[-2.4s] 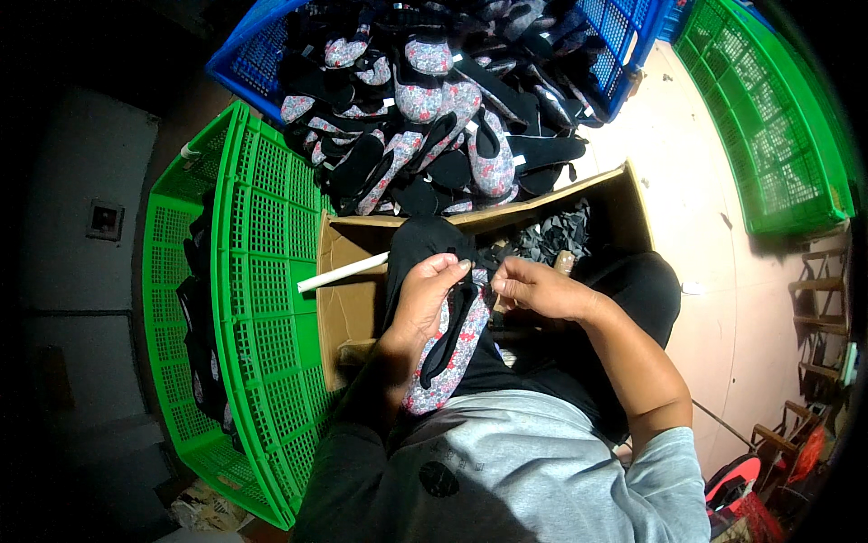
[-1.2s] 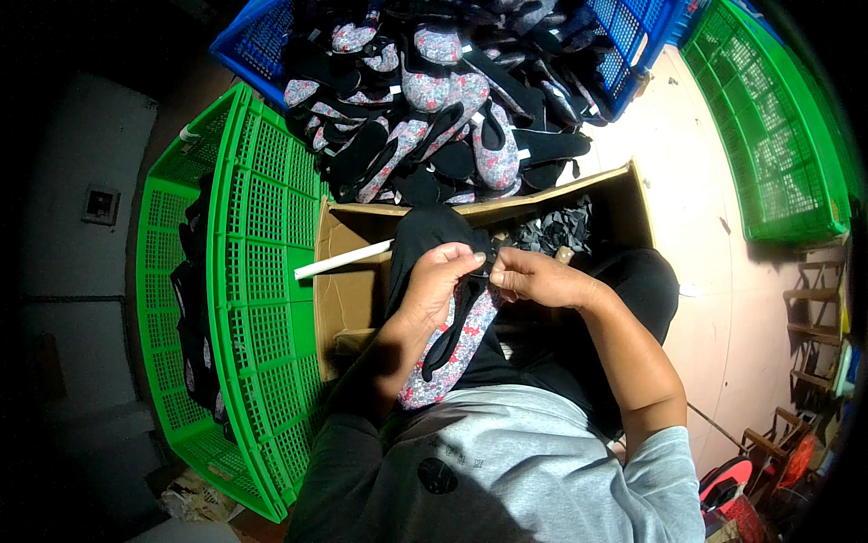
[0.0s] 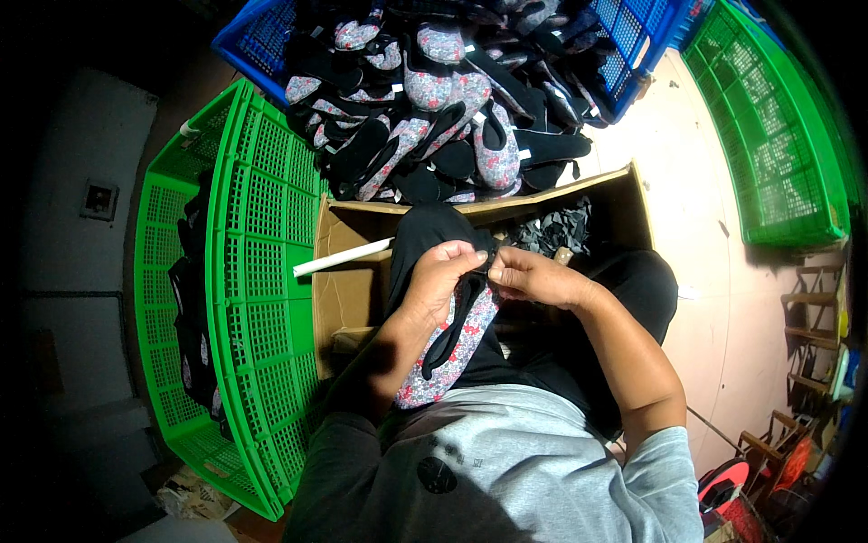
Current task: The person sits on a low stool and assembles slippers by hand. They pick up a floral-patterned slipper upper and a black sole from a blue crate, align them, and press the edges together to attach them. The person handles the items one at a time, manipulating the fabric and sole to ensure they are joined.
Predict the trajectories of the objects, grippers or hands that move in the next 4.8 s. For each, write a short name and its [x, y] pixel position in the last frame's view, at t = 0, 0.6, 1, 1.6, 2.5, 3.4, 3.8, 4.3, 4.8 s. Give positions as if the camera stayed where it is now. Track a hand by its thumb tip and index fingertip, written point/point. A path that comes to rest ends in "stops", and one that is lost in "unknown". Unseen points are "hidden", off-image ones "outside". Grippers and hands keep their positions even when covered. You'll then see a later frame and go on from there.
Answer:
left hand: [480, 255]/[478, 257] [479, 255]/[477, 257] [480, 255]/[476, 257] [478, 251]/[473, 254] [457, 284]/[465, 273] [462, 282]/[466, 273] stops
right hand: [490, 272]/[498, 282] [490, 271]/[499, 281] [489, 270]/[499, 281] [504, 260]/[514, 272] [512, 279]/[514, 281] [490, 300]/[499, 289] [489, 300]/[498, 290] [490, 298]/[499, 291] [508, 271]/[507, 276]

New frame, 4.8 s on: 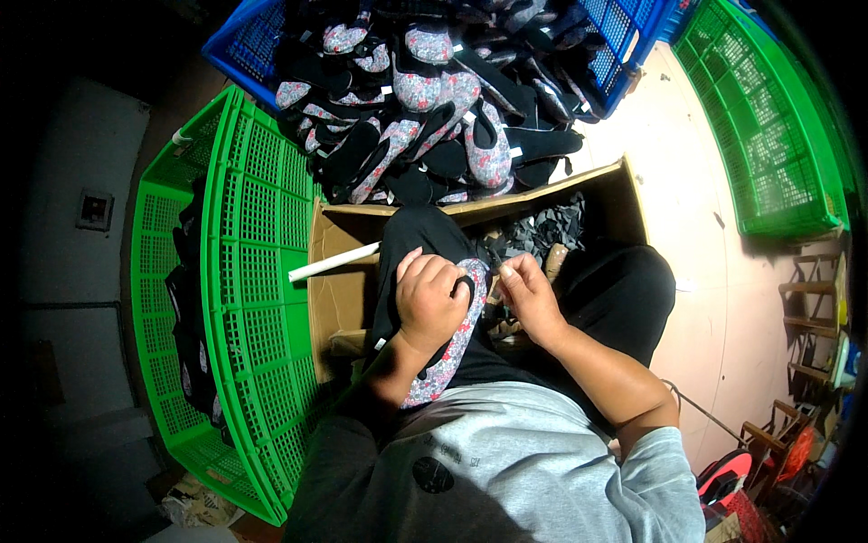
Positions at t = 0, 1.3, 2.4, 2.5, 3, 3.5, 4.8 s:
floral slipper with black sole: hidden [444, 337] [443, 335] [443, 335] [445, 331] [460, 337] [456, 350]
small metal thread snips: [499, 269] [509, 255] [490, 259] [488, 258] [490, 255] [489, 294] hidden
right hand: [502, 269]/[501, 274] [489, 273]/[494, 247] [487, 290]/[493, 260] [490, 288]/[492, 262] [503, 273]/[498, 258] [498, 305]/[497, 293] [460, 305]/[450, 307]

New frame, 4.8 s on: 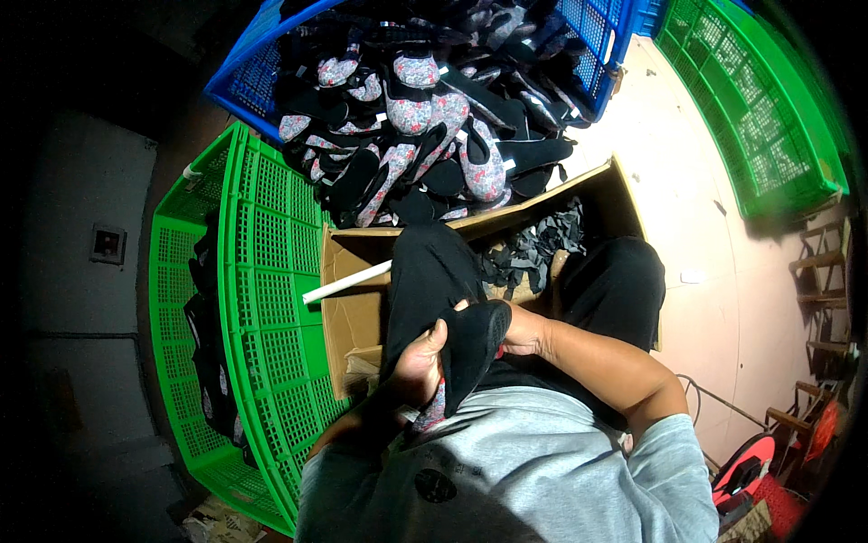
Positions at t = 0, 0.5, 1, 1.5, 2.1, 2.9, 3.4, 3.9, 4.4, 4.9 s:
floral slipper with black sole: [461, 356] [434, 329] [435, 333] stops
small metal thread snips: hidden [497, 281] [497, 282] [488, 290] [476, 301] [475, 302] [479, 296] [480, 300] [472, 307] [471, 306]
left hand: [439, 321]/[471, 313] [456, 336]/[447, 294] [461, 322]/[440, 294] [454, 317]/[452, 311] stops
right hand: [462, 312]/[453, 315] [475, 289]/[475, 288] [477, 295]/[477, 288] [479, 298]/[486, 283] [474, 312]/[481, 291] [473, 315]/[479, 292] [478, 307]/[481, 289] [482, 305]/[484, 295] [474, 317]/[479, 304] [474, 317]/[481, 304]

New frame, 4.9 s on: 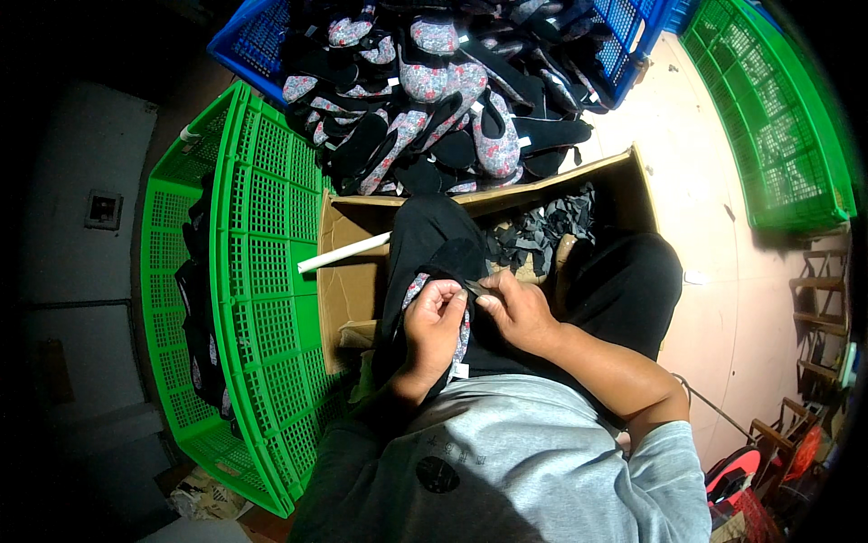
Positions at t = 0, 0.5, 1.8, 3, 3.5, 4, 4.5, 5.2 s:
small metal thread snips: [479, 288] [479, 287] [497, 274] stops
left hand: [462, 294]/[462, 290] [465, 295]/[463, 291] [479, 300]/[477, 296] [416, 275]/[413, 259] [431, 285]/[429, 278] [430, 298]/[423, 292] [417, 297]/[412, 292] [431, 294]/[422, 274]
right hand: [481, 300]/[489, 286] [482, 297]/[491, 286] [489, 269]/[492, 269] [476, 292]/[491, 272] [479, 300]/[494, 275] [486, 301]/[493, 278] stops

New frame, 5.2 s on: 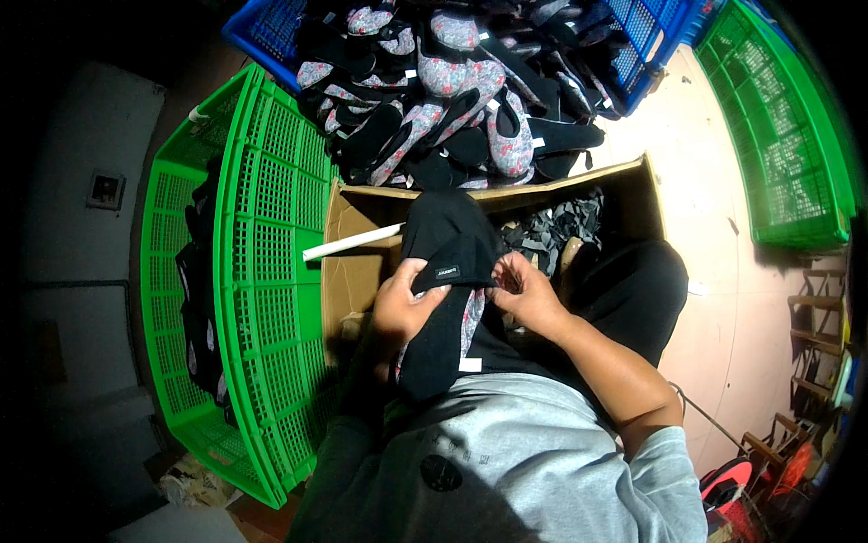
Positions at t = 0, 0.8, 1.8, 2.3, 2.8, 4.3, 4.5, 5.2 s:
floral slipper with black sole: [442, 320] [420, 251] [434, 272] [437, 260] [441, 262] [447, 267] stops
small metal thread snips: [510, 276] [532, 252] [523, 264] [525, 261] [520, 262] [508, 274] stops
left hand: [440, 289]/[431, 269] [373, 254]/[369, 236] [386, 287]/[372, 276] [455, 277]/[463, 249] [473, 271]/[473, 250] [500, 258]/[499, 253] stops
right hand: [489, 296]/[496, 276] [510, 255]/[508, 260] [501, 288]/[496, 261] [499, 281]/[499, 262] [498, 287]/[497, 265] [512, 288]/[511, 273] stops

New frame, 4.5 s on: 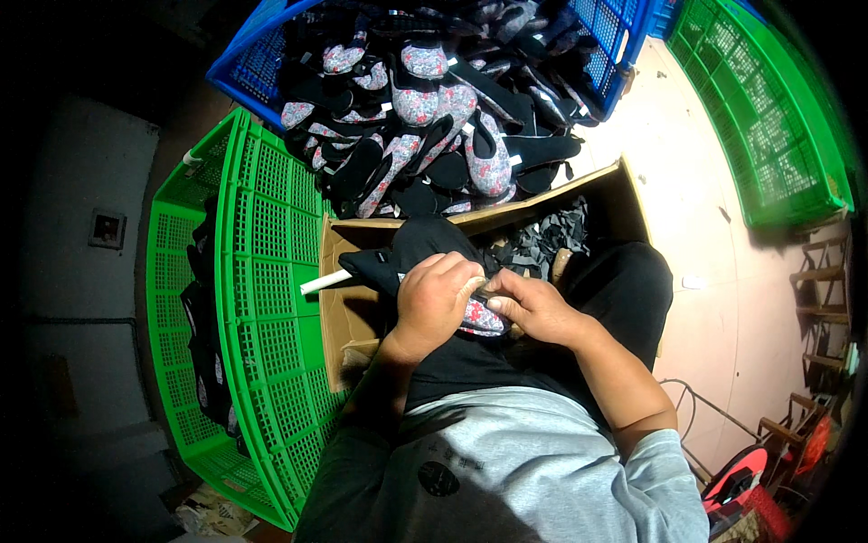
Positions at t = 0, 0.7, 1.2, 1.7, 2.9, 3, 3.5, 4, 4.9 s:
floral slipper with black sole: [427, 292] [427, 292] [427, 293] [427, 294] [427, 335] [428, 334] [435, 335] [436, 318] [420, 320]
small metal thread snips: [488, 292] [488, 293] [517, 261] [505, 273] [487, 292] [488, 292] [482, 296] [489, 295] [573, 168]
left hand: [478, 280]/[477, 276] [479, 279]/[476, 275] [472, 266]/[475, 255] [455, 260]/[463, 243] [416, 294]/[416, 285] [425, 296]/[425, 289] [443, 306]/[440, 297] [472, 277]/[472, 260] [517, 172]/[528, 145]
right hand: [491, 305]/[491, 291] [492, 304]/[491, 293] [518, 259]/[517, 264] [505, 271]/[508, 274] [478, 333]/[474, 303] [478, 333]/[474, 303] [473, 313]/[478, 302] [473, 317]/[476, 300] [545, 160]/[533, 176]

